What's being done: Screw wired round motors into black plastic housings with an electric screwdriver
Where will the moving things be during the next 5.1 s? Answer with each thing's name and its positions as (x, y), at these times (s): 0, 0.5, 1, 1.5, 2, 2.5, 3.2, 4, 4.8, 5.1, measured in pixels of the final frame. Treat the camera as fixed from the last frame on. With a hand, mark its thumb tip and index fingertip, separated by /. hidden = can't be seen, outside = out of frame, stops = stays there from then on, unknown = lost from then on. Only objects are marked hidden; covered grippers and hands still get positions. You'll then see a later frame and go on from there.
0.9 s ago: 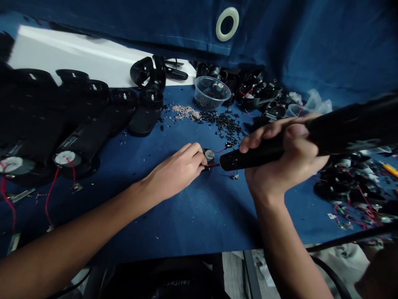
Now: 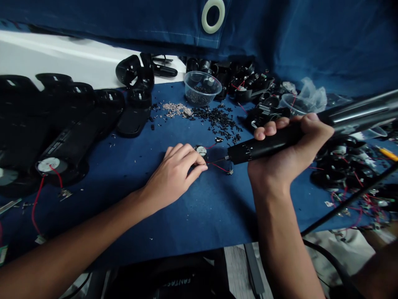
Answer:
black electric screwdriver: (311, 131) (307, 131) (307, 127) (300, 132) (300, 134) (299, 132) (302, 135) (290, 136) (288, 137) (284, 136)
round motor with red wires: (201, 153) (201, 153) (201, 153) (202, 154) (202, 153) (201, 152) (204, 160) stops
right hand: (311, 117)/(300, 126) (309, 118)/(297, 126) (299, 116)/(288, 126) (298, 118)/(284, 128) (297, 121)/(288, 130) (290, 123)/(282, 130) (295, 124)/(284, 132) (283, 127)/(275, 135) (257, 122)/(261, 134) (252, 120)/(261, 131)

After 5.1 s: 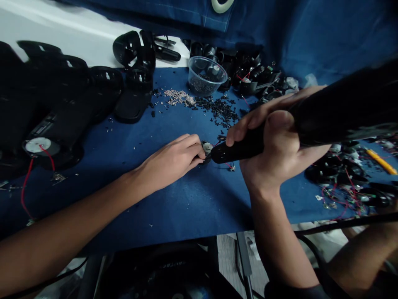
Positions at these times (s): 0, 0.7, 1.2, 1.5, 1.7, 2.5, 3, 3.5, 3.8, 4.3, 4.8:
black electric screwdriver: (311, 118) (311, 122) (314, 111) (316, 104) (317, 102) (328, 97) (358, 115) (290, 162) (269, 160) (251, 166) (257, 164)
round motor with red wires: (207, 149) (207, 150) (207, 148) (207, 148) (206, 148) (206, 148) (206, 149) (196, 140) (194, 138) stops
left hand: (201, 160)/(205, 159) (201, 160)/(205, 158) (201, 161)/(202, 157) (201, 161)/(202, 158) (201, 160)/(201, 159) (201, 160)/(202, 156) (200, 160)/(200, 160) (190, 151)/(188, 151) (188, 147)/(185, 148) (189, 147)/(187, 147) (183, 139)/(181, 134)

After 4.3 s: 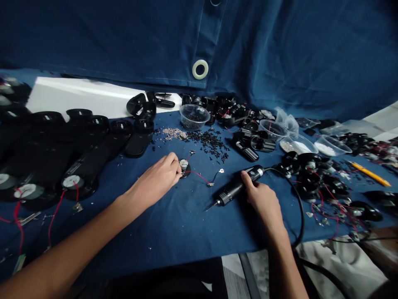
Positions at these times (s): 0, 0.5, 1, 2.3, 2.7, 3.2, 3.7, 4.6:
oblong black plastic housing: hidden hidden hidden hidden (165, 117) (154, 185) (162, 169) (177, 173)
left hand: (181, 174)/(180, 174) (175, 169)/(175, 165) (173, 154)/(174, 150) (168, 88)/(166, 90) (149, 117)/(150, 115) (145, 176)/(152, 185) (167, 179)/(162, 164) (175, 187)/(179, 175)
right hand: (243, 174)/(245, 193) (239, 184)/(243, 204) (174, 179)/(170, 166) (189, 169)/(185, 167) (190, 171)/(187, 167) (192, 175)/(189, 170) (191, 174)/(188, 170) (195, 172)/(188, 168)

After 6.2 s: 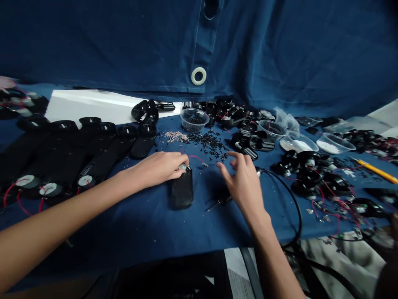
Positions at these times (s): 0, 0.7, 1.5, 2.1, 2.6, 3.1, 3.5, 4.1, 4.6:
black electric screwdriver: (230, 192) (262, 180) (273, 135) (266, 141) (253, 140) (237, 147) (232, 147) (230, 149) (242, 151)
oblong black plastic housing: (182, 189) (195, 175) stops
left hand: (183, 170)/(186, 167) (190, 179)/(183, 161) (195, 117)/(195, 117) (195, 123)/(196, 124) (198, 117)/(200, 118) (189, 146)/(190, 147) (185, 147)/(186, 151) (187, 149)/(185, 157) (186, 187)/(187, 165)
right hand: (220, 165)/(229, 154) (255, 174)/(259, 178) (281, 131)/(270, 127) (267, 138)/(258, 144) (259, 136)/(252, 142) (243, 140)/(234, 147) (237, 140)/(230, 146) (235, 141)/(226, 147) (244, 144)/(244, 146)

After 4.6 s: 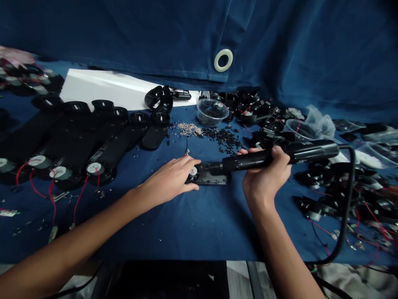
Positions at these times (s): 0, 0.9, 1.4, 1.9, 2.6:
black electric screwdriver: (277, 156) (279, 141) (244, 102) (242, 106) (237, 105)
left hand: (198, 187)/(201, 162) (198, 187)/(201, 163) (202, 188)/(196, 170) (201, 187)/(198, 166) (200, 187)/(197, 167)
right hand: (279, 148)/(276, 150) (259, 137)/(266, 142) (208, 125)/(221, 117) (206, 126)/(210, 124) (202, 131)/(206, 125)

